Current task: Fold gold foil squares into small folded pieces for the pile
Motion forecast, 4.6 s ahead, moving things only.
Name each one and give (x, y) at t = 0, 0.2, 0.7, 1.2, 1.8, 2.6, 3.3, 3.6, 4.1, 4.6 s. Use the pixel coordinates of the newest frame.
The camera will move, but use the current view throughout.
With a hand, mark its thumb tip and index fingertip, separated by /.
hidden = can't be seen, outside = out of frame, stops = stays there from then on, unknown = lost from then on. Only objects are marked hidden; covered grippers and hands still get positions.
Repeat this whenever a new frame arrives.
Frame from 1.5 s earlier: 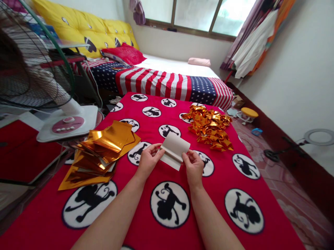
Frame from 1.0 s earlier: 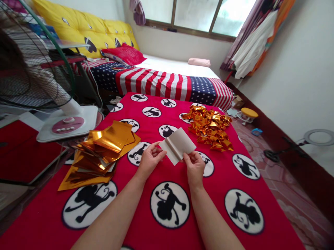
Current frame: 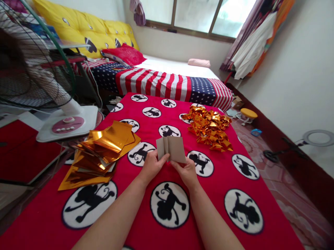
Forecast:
gold foil square with gray backing: (171, 149) (174, 150) (177, 167) (172, 160) (172, 157) (170, 159) (169, 156) (169, 154) stops
left hand: (168, 155)/(165, 160) (169, 155)/(166, 160) (173, 163)/(174, 163) (169, 155)/(168, 150) (164, 152)/(160, 142) (162, 156)/(170, 158) (157, 159)/(169, 158) (165, 165)/(168, 161) (164, 158)/(164, 158) (163, 153)/(165, 157)
right hand: (172, 162)/(172, 161) (176, 159)/(176, 155) (185, 155)/(186, 151) (184, 155)/(186, 154) (183, 154)/(182, 153) (184, 159)/(176, 157) (182, 163)/(179, 163) (180, 160)/(177, 160) (179, 158)/(180, 160) (181, 157)/(182, 160)

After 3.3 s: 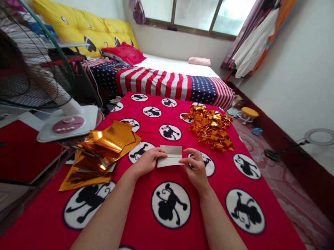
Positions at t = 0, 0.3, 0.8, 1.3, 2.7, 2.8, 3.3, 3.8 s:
left hand: (157, 159)/(170, 158) (166, 165)/(169, 160) (165, 158)/(165, 158) (164, 153)/(166, 156) (161, 156)/(159, 161) stops

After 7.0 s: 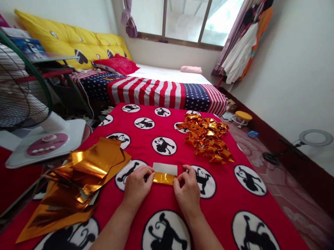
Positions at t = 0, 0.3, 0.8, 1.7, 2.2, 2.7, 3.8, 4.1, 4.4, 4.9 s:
gold foil square with gray backing: (164, 174) (165, 174) (165, 174) (167, 173) (165, 172) (164, 172) (159, 165) (159, 170) (157, 172) (156, 172)
left hand: (153, 173)/(152, 178) (153, 173)/(152, 178) (153, 174)/(157, 176) (157, 174)/(157, 176) (150, 174)/(152, 175) (155, 174)/(149, 173) (156, 166)/(154, 162) (156, 168)/(152, 161) (156, 168)/(153, 157) (152, 164)/(146, 153)
right hand: (179, 179)/(179, 183) (179, 179)/(179, 183) (179, 179)/(176, 178) (148, 201)/(157, 174) (154, 196)/(156, 176) (158, 194)/(157, 175) (161, 173)/(165, 163) (164, 172)/(163, 172) (159, 179)/(160, 183) (157, 184)/(159, 188)

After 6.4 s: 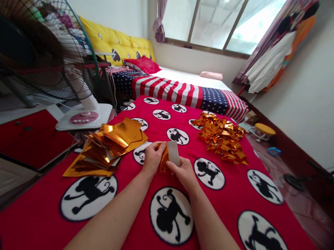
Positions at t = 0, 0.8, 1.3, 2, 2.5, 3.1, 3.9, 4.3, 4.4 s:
gold foil square with gray backing: (170, 155) (178, 152) (174, 154) stops
left hand: (167, 143)/(167, 147) (173, 155)/(179, 155) (171, 158)/(175, 163) (172, 166)/(174, 166) (173, 163)/(174, 164) (173, 162)/(171, 163) stops
right hand: (167, 162)/(170, 166) (179, 155)/(182, 147) (180, 158)/(181, 153) (181, 166)/(178, 166) (182, 167)/(178, 167) (179, 167)/(179, 168) (178, 164)/(179, 168) stops

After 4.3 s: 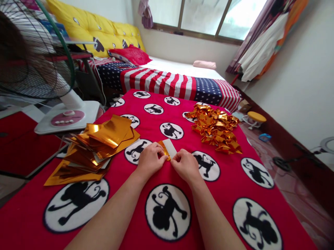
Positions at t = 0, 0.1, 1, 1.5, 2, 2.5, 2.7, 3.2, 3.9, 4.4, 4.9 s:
left hand: (167, 156)/(164, 159) (167, 156)/(164, 159) (164, 155)/(163, 154) (165, 156)/(163, 154) (163, 156)/(163, 154) (162, 155)/(168, 156) (165, 156)/(168, 156) (165, 155)/(167, 156) (167, 158)/(170, 159) stops
right hand: (174, 160)/(175, 164) (174, 160)/(175, 164) (173, 161)/(170, 159) (174, 160)/(170, 158) (170, 158)/(170, 158) (173, 158)/(170, 156) (174, 158)/(172, 157) (177, 156)/(178, 151) (180, 164)/(175, 160) (176, 161)/(171, 163) (174, 156)/(171, 157)

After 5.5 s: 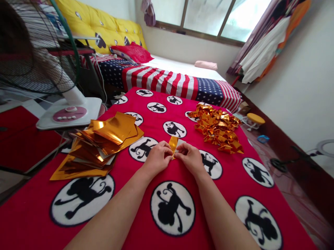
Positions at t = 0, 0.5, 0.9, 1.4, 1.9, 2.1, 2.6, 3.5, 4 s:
right hand: (175, 154)/(177, 151) (175, 154)/(177, 153) (175, 154)/(178, 154) (175, 159)/(176, 153) (175, 158)/(175, 157) (175, 158)/(176, 157) (173, 157)/(177, 154) (178, 157)/(176, 156) (178, 161)/(176, 160)

